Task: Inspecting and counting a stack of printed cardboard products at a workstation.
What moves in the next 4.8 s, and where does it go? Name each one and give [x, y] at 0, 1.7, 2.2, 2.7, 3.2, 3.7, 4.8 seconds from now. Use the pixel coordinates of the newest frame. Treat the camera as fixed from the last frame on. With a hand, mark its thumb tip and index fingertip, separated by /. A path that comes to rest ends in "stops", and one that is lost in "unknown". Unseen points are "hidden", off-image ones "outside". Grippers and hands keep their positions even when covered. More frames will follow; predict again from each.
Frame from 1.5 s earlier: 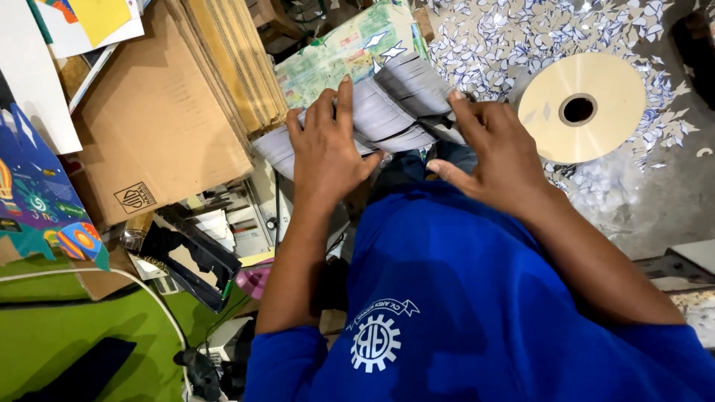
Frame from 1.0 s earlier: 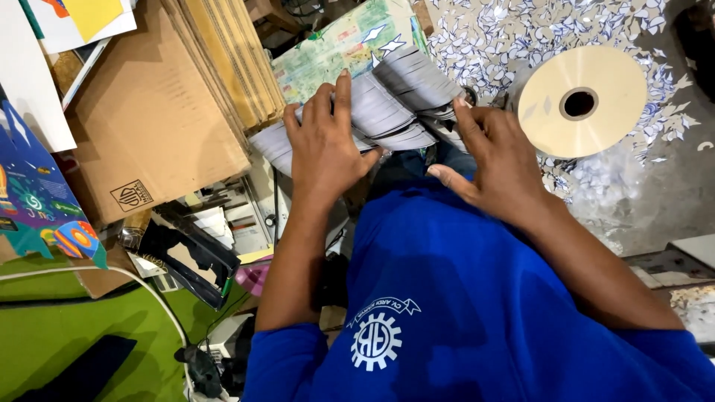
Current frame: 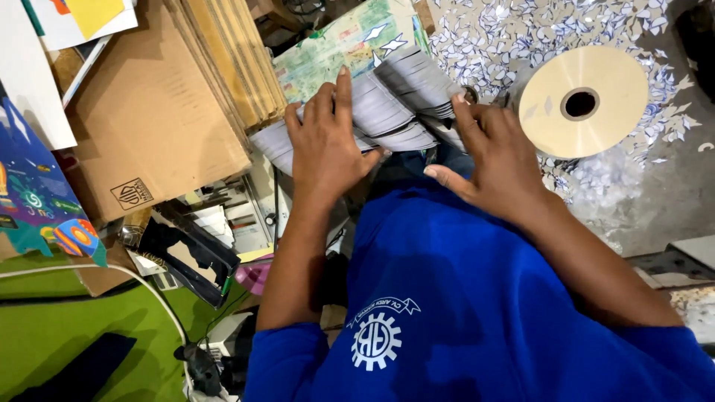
stack of printed die-cut cardboard sheets: [370, 113] [410, 185] [381, 115] [369, 118] stops
left hand: [384, 154]/[339, 70] [410, 199]/[424, 116] [386, 161]/[347, 67] [383, 162]/[336, 70] stops
right hand: [430, 173]/[459, 95] [394, 226]/[401, 185] [432, 192]/[472, 112] [424, 186]/[459, 111] [424, 186]/[459, 112] [434, 179]/[460, 123] [425, 187]/[454, 115]

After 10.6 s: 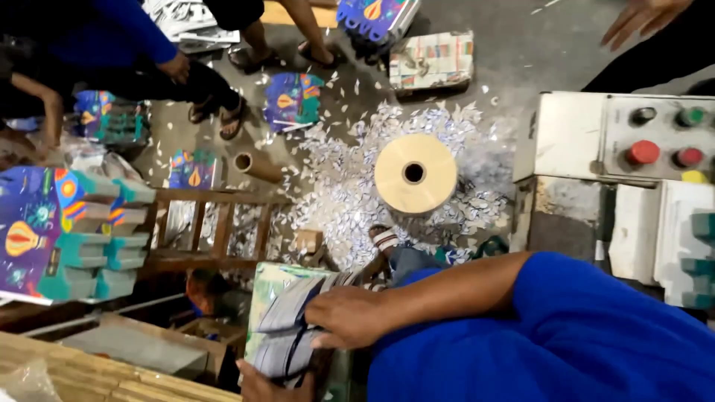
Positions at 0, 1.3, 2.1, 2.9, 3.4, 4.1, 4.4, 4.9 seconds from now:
stack of printed die-cut cardboard sheets: [286, 335] [267, 350] [258, 361] [256, 361] [256, 359] [271, 349] [272, 346] [276, 343]
left hand: [306, 368]/[242, 361] [309, 357]/[231, 357] [299, 363]/[216, 365] [297, 362]/[211, 364] [299, 363]/[214, 362] [305, 360]/[226, 352] [308, 361]/[232, 350] [310, 357]/[234, 349]
right hand: [321, 351]/[318, 327] [314, 312]/[283, 288] [307, 338]/[272, 302] [310, 338]/[276, 300] [310, 340]/[277, 302] [313, 337]/[286, 297] stops

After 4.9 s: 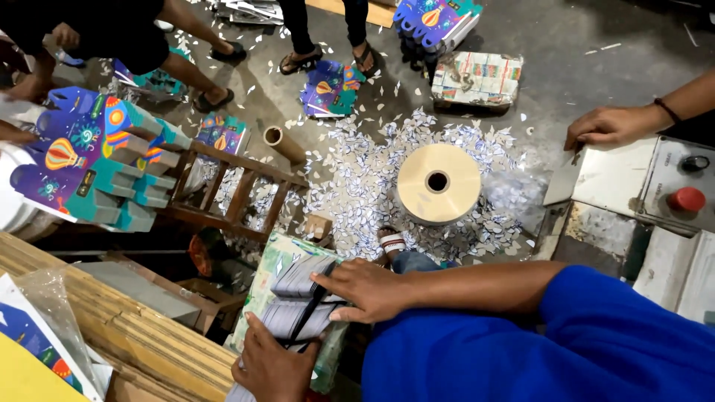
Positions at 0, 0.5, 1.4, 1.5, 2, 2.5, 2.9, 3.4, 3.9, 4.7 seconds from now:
right hand: [336, 318]/[314, 274] [334, 322]/[313, 278] [332, 320]/[313, 275] [334, 319]/[313, 275] [332, 321]/[312, 276] [333, 318]/[312, 274] [332, 315]/[313, 272] [331, 318]/[312, 275] [327, 305]/[309, 274] [455, 244]/[464, 226]

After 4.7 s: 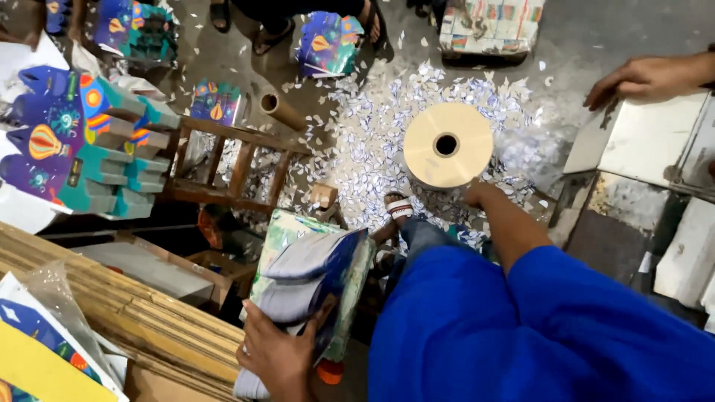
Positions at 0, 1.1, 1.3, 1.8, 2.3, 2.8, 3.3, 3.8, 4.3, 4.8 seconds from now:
stack of printed die-cut cardboard sheets: [293, 301] [292, 296] [292, 297] [293, 292] [289, 293] [291, 292] [289, 290] [288, 285] stops
right hand: [460, 202]/[469, 183] [440, 202]/[454, 205] [441, 202]/[452, 172] [442, 214]/[446, 208] [455, 225]/[453, 223] [438, 244]/[420, 232] [408, 233]/[396, 215] [428, 242]/[402, 222] [390, 246]/[371, 231] [410, 242]/[404, 234]

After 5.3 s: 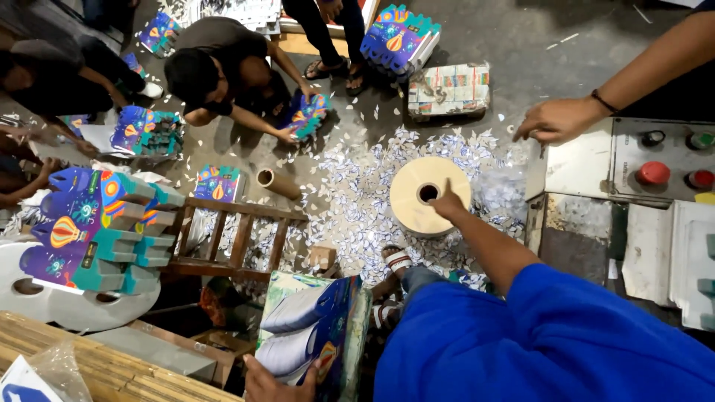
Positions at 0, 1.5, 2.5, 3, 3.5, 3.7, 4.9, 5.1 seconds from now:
stack of printed die-cut cardboard sheets: [293, 343] [295, 342] [289, 344] [285, 341] [279, 341] stops
left hand: [316, 362]/[247, 354] [319, 361]/[249, 353] [320, 348]/[248, 348] [319, 341]/[247, 342] [313, 342]/[239, 346] stops
right hand: [427, 203]/[448, 176] [455, 240]/[460, 236] [417, 232]/[422, 224] [403, 243]/[407, 238] [390, 259]/[394, 249] [371, 258]/[371, 246] [344, 308]/[302, 271] [344, 306]/[304, 270]

